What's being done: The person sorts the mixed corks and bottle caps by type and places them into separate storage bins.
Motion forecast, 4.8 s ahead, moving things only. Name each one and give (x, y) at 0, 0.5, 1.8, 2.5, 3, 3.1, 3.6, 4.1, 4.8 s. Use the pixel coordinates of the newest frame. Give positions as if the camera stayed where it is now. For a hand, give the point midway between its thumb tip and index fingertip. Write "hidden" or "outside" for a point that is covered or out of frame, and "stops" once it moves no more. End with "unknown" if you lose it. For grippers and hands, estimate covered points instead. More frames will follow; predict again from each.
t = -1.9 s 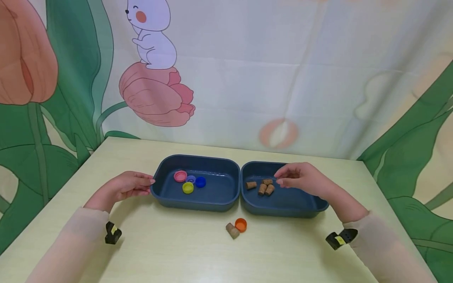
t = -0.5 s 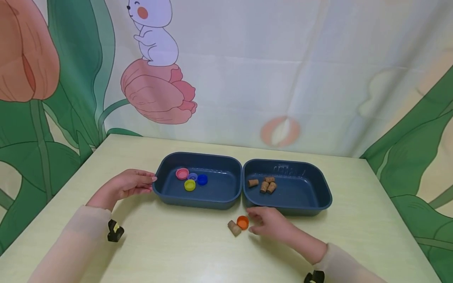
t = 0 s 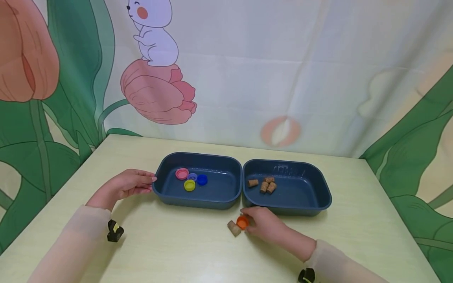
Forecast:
orange bottle cap: (243, 222) (243, 223) (253, 212) (253, 190) (243, 176) (241, 174) (228, 165) (215, 162) (211, 163)
right hand: (238, 212) (238, 213) (246, 205) (246, 187) (237, 174) (235, 172) (223, 163) (212, 160) (209, 161)

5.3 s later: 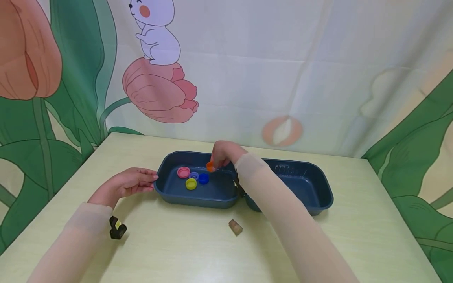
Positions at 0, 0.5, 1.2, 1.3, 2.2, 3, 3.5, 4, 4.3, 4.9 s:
orange bottle cap: (212, 167) (214, 173) (213, 178) stops
right hand: (209, 165) (212, 169) (212, 174) (212, 175) (211, 175) (212, 174) (214, 169) (217, 162) (218, 160) (230, 165)

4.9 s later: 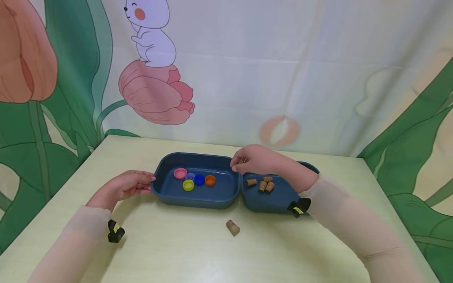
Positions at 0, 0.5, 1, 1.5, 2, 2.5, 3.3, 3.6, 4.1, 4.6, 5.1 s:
brown cork: (233, 228) (233, 228) (233, 228) (233, 228) (233, 228) (233, 228) (238, 226) (250, 220) (280, 192) (287, 177) (292, 175)
right hand: (226, 166) (234, 186) (232, 208) (232, 219) (229, 222) (229, 221) (235, 219) (246, 213) (272, 187) (278, 172) (281, 169)

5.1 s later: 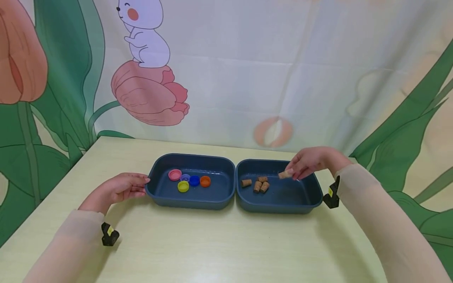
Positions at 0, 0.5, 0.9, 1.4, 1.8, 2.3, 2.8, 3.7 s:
brown cork: (286, 175) (285, 178) (285, 180) (287, 184) (288, 186) stops
right hand: (276, 169) (274, 172) (274, 175) (277, 177) (278, 178) (279, 179) (281, 180) (284, 174)

